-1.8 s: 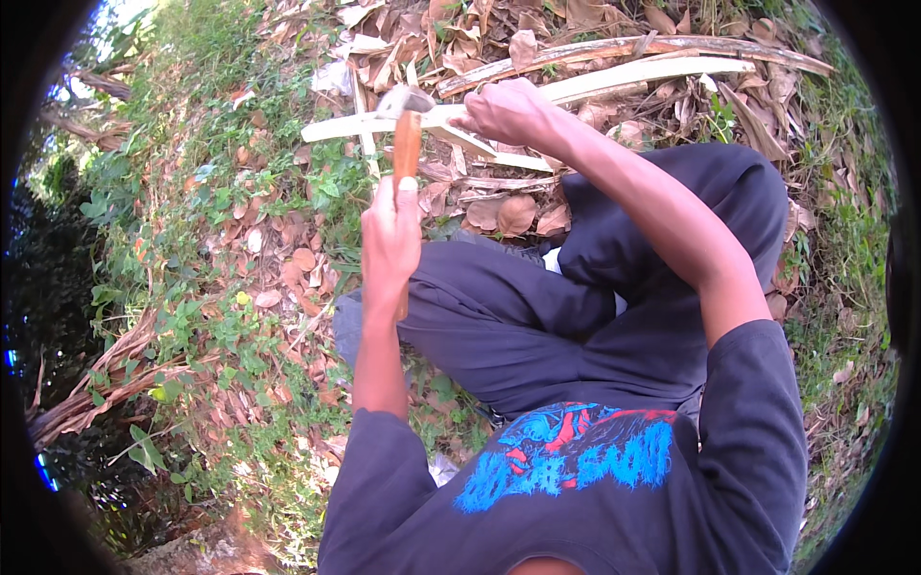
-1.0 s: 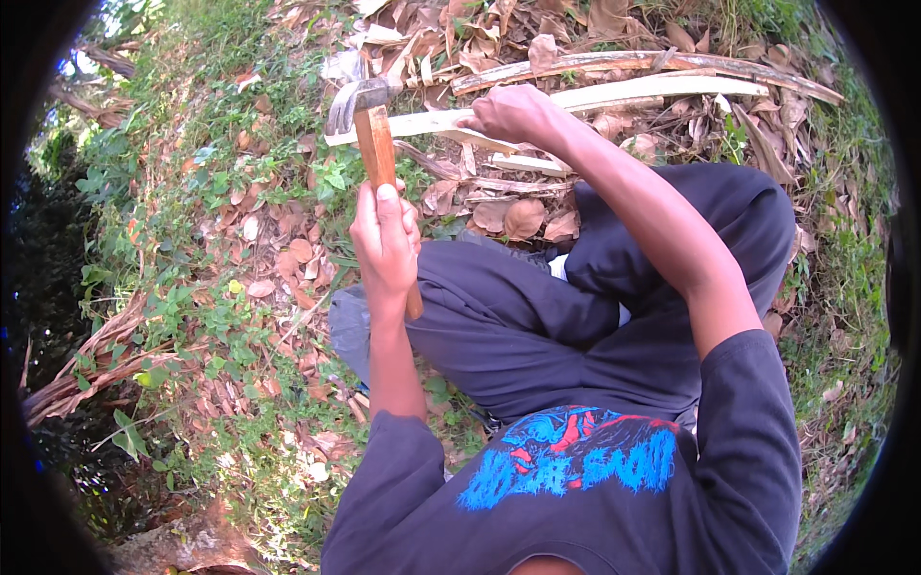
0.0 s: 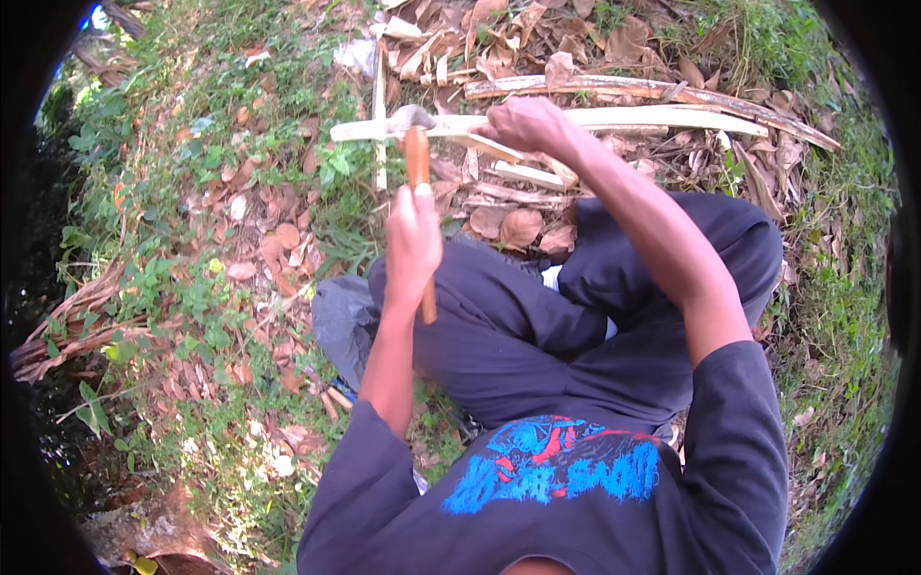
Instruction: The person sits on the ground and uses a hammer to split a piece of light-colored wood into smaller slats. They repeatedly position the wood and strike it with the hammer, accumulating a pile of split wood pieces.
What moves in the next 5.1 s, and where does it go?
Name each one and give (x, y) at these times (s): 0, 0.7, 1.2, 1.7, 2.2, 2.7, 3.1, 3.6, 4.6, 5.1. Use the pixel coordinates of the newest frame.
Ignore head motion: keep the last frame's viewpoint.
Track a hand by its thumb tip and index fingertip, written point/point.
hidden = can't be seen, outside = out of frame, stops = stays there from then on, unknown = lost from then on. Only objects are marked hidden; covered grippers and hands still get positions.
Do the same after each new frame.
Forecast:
claw hammer with wooden handle: (419, 178) (400, 177) (343, 157) (426, 174) (373, 175) (424, 178) (398, 166) (483, 137) stops
frame of joined pale wooden slats: (460, 125) (461, 125) (461, 125) (458, 129) (459, 128) (464, 120) (482, 88) outside (505, 15) (363, 61)
left hand: (412, 183)/(424, 196) (404, 176)/(416, 190) (382, 176)/(404, 178) (430, 179)/(436, 189) (400, 187)/(427, 190) (414, 192)/(439, 199) (391, 181)/(415, 183) (478, 93)/(469, 78) (468, 76)/(517, 98) (389, 107)/(453, 114)
right hand: (470, 128)/(507, 132) (474, 127)/(509, 130) (473, 129)/(510, 133) (473, 126)/(508, 131) (477, 130)/(512, 134) (485, 123)/(520, 128) (519, 103)/(558, 100) (617, 43)/(650, 60) (585, 56)/(615, 37) (547, 205)/(559, 189)

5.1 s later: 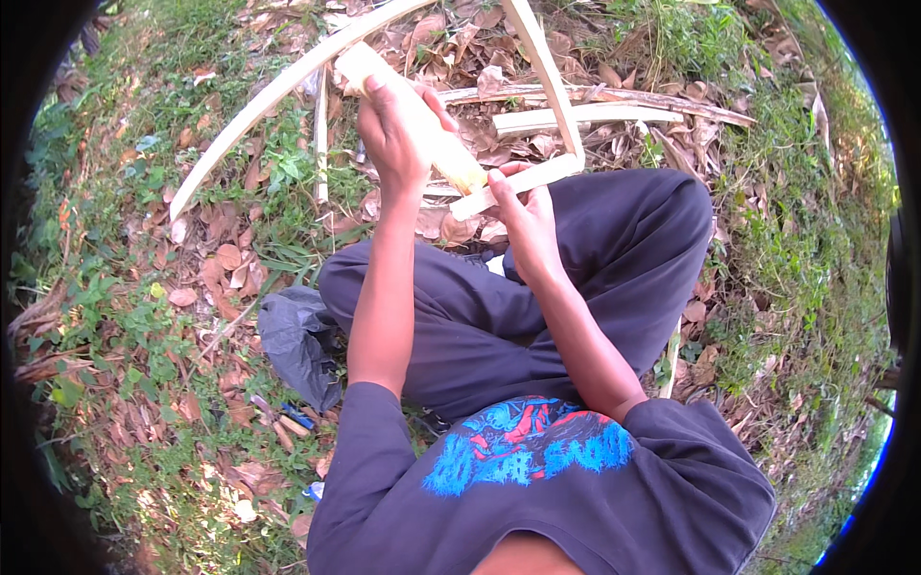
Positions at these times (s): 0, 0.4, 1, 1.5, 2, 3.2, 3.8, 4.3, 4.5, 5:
frame of joined pale wooden slats: (343, 46) (331, 56) (316, 73) (314, 80) (366, 105) (516, 154) (444, 100) (431, 99) (435, 98) (452, 127)
left hand: (367, 80)/(416, 94) (349, 82)/(395, 95) (315, 93)/(365, 96) (310, 99)/(356, 99) (378, 107)/(393, 114) (479, 160)/(494, 168) (468, 120)/(477, 132) (450, 103)/(459, 116) (443, 85)/(458, 97) (439, 152)/(438, 178)
right hand: (496, 177)/(503, 169) (508, 183)/(513, 181) (501, 177)/(511, 168) (503, 172)/(515, 163) (537, 166)/(517, 161) (543, 139)/(561, 124) (549, 197)/(546, 176) (517, 188)/(512, 171) (502, 198)/(503, 179) (541, 108)/(553, 109)

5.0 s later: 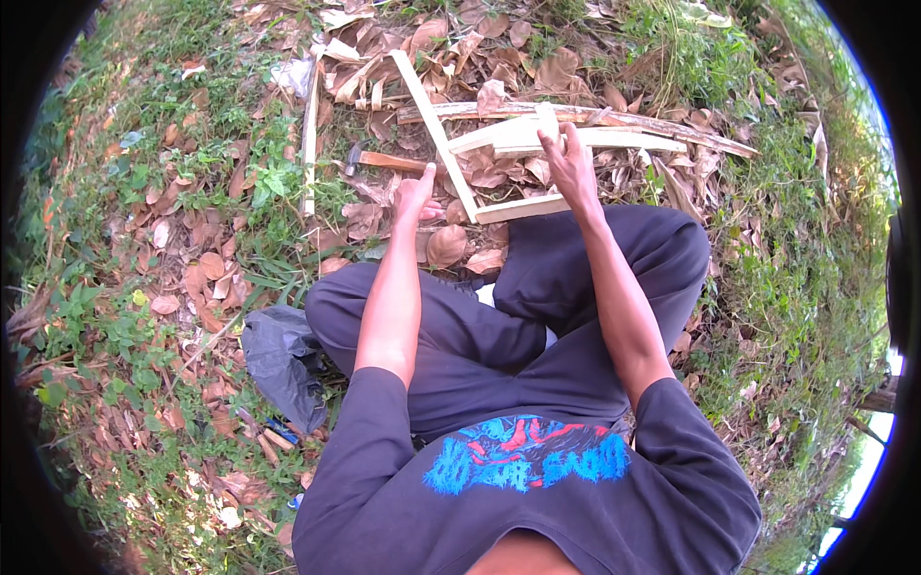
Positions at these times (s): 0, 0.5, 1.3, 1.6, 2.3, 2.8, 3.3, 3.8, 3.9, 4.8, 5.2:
frame of joined pale wooden slats: (446, 148) (434, 133) (445, 117) (437, 95) (454, 28) (537, 70) (553, 141) (563, 162) (564, 158) (599, 92) (556, 131)
left hand: (430, 169)/(428, 195) (419, 156)/(420, 182) (452, 122)/(450, 129) (474, 126)/(458, 115) (414, 172)/(409, 190) (414, 161)/(417, 174) (421, 161)/(423, 180) (505, 161)/(498, 138) (511, 154)/(509, 139) (466, 115)/(471, 104) (431, 130)/(410, 124)
right hand: (542, 134)/(554, 134) (576, 129)/(563, 144) (555, 141)/(570, 131) (491, 139)/(498, 112) (458, 40)/(483, 41) (551, 44)/(563, 66) (577, 99)/(589, 96) (565, 119)/(588, 106) (580, 123)/(622, 98) (560, 55)/(555, 10) (526, 76)/(528, 44)

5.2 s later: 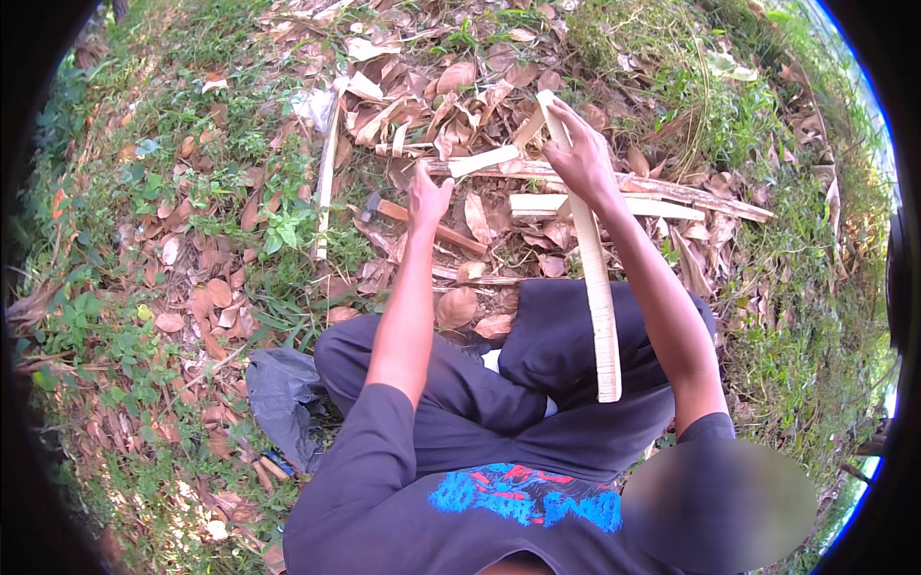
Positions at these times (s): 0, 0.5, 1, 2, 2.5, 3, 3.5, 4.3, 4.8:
claw hammer with wooden handle: (407, 216) (417, 234) (448, 196) (451, 185) (471, 179) (452, 190) (466, 162) (454, 207) (472, 155)
frame of joined pale wooden slats: (578, 198) (546, 216) (587, 135) (591, 114) (582, 121) (569, 119) (590, 123) (567, 122) (592, 130)
left hand: (451, 181)/(431, 171) (413, 229)/(406, 234) (427, 212)/(418, 220) (432, 201)/(423, 212) (451, 197)/(440, 205) (441, 195)/(435, 206) (451, 182)/(441, 194) (447, 207)/(438, 215) (459, 172)/(450, 186)
right hand: (556, 144)/(561, 107) (514, 155)/(525, 113) (533, 93)/(524, 59) (521, 76)/(508, 51) (522, 83)/(509, 59) (524, 87)/(509, 63) (537, 95)/(520, 66) (528, 100)/(511, 70) (541, 96)/(524, 62)

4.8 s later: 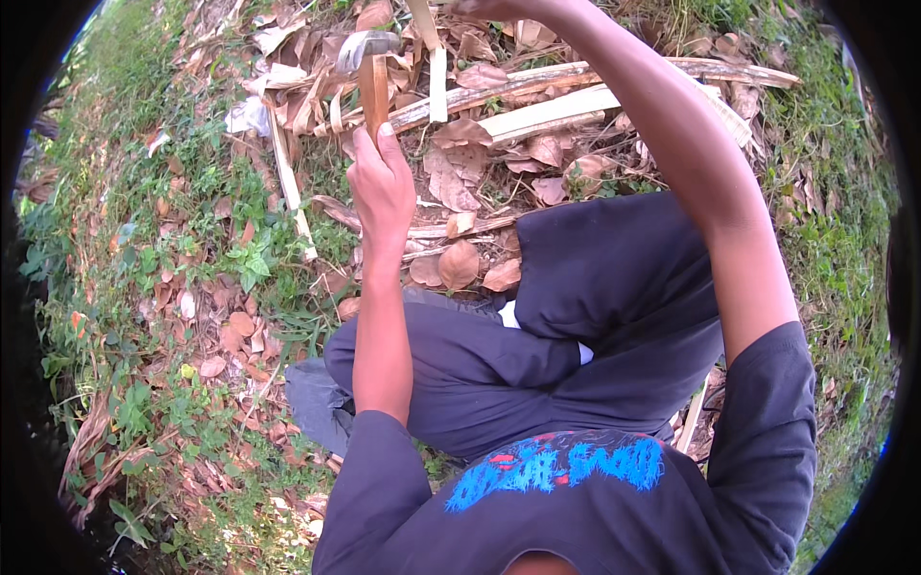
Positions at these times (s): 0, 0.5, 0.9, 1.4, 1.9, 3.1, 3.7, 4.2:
claw hammer with wooden handle: (377, 121) (362, 137) (394, 171) (374, 164) (373, 171) (304, 324) stops
frame of joined pale wooden slats: (535, 20) (533, 22) (505, 13) (495, 18) (485, 29) (591, 39) (576, 81) (676, 31)
left hand: (390, 135)/(391, 150) (363, 140)/(379, 155) (390, 164)/(403, 182) (372, 163)/(393, 179) (379, 158)/(402, 170) (369, 169)/(374, 142) (352, 147)/(349, 117) (304, 94)/(297, 79)
right hand: (453, 5)/outside (459, 16)/outside (483, 22)/outside (475, 33)/outside (484, 44)/(442, 7) outside (299, 6)/outside unknown

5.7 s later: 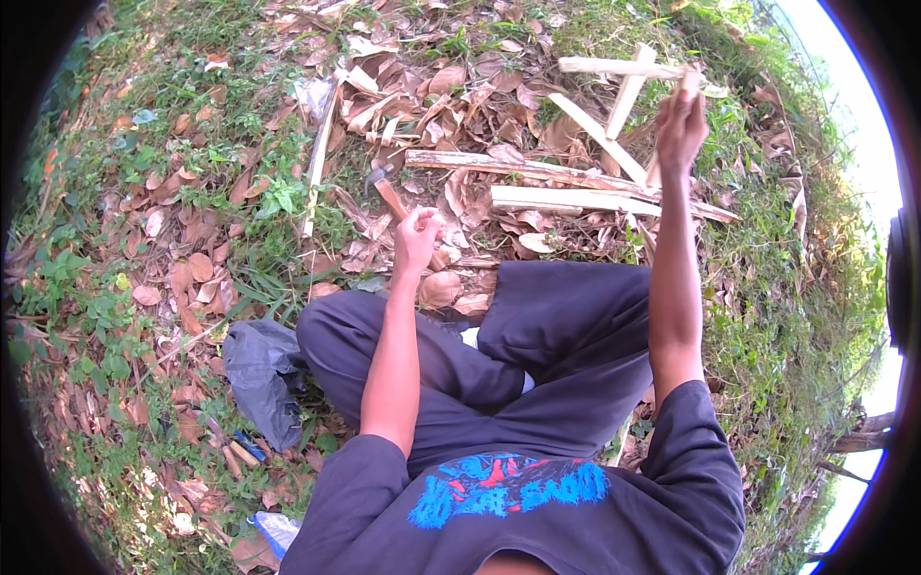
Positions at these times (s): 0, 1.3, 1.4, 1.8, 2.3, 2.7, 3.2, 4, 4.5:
claw hammer with wooden handle: (400, 211) (405, 223) (399, 226) (384, 227) (398, 220) (401, 218) (398, 228) (401, 220) (401, 218)
frame of joined pale wooden slats: (640, 72) (558, 145) (552, 144) (553, 144) (565, 133) (599, 144) (583, 163) (598, 159) (625, 155)
left hand: (436, 216)/(435, 210) (425, 240)/(400, 237) (422, 242)/(400, 239) (404, 232)/(395, 239) (418, 226)/(407, 236) (422, 218)/(419, 231) (418, 221)/(418, 237) (417, 213)/(415, 229) (416, 212)/(417, 225)
right hand: (686, 91)/(669, 98) (452, 138)/(459, 137) (445, 140)/(454, 134) (463, 157)/(478, 151) (492, 154)/(510, 153) (531, 126)/(552, 125) (519, 148)/(535, 151) (576, 133)/(596, 146) (596, 109)/(618, 134)

